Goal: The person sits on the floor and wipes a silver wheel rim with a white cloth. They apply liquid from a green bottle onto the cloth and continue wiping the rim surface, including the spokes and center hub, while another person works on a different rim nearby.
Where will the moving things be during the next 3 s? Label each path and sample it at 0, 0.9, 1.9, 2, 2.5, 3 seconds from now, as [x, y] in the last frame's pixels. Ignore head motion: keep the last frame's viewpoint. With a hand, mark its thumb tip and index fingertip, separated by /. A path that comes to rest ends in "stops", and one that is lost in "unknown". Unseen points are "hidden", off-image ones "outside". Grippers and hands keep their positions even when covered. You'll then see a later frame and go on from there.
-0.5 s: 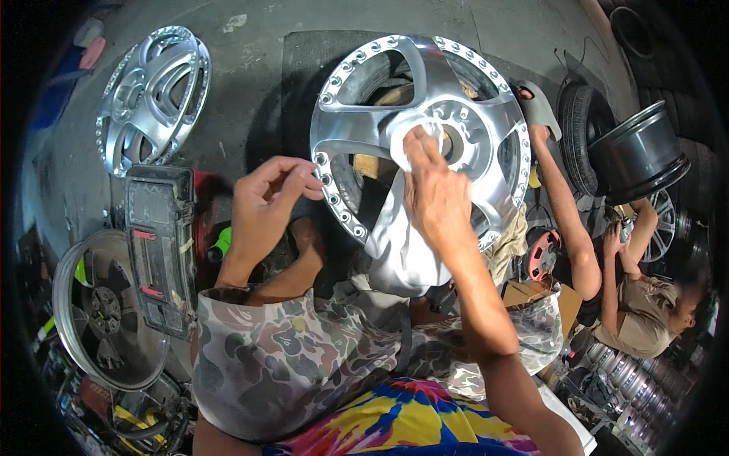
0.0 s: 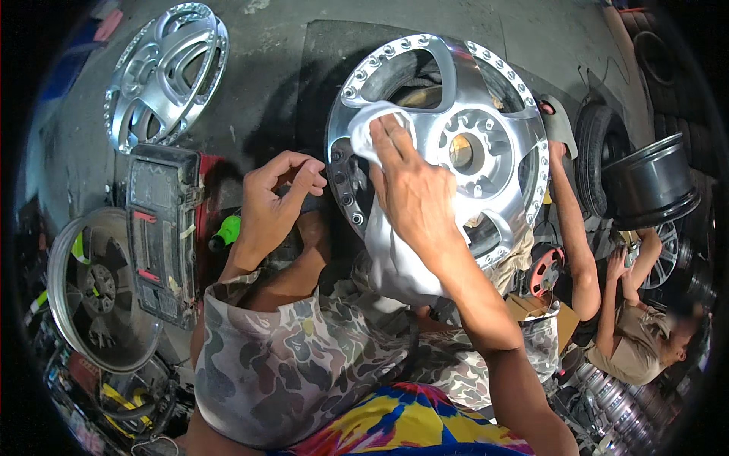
white cloth: [390, 234] [311, 252] [353, 253] [379, 287] [347, 260] [307, 226]
green bottle with black cap: [227, 233] hidden hidden hidden [235, 217] [240, 220]
left hand: [313, 166]/[318, 168] [322, 270]/[331, 238] [272, 209]/[257, 205] [258, 234]/[242, 211] [238, 219]/[230, 208] [240, 196]/[241, 199]
right hand: [378, 171]/[380, 130] [335, 269]/[325, 259] [394, 292]/[410, 286] [431, 341]/[428, 322] [341, 304]/[338, 246] [320, 238]/[317, 211]

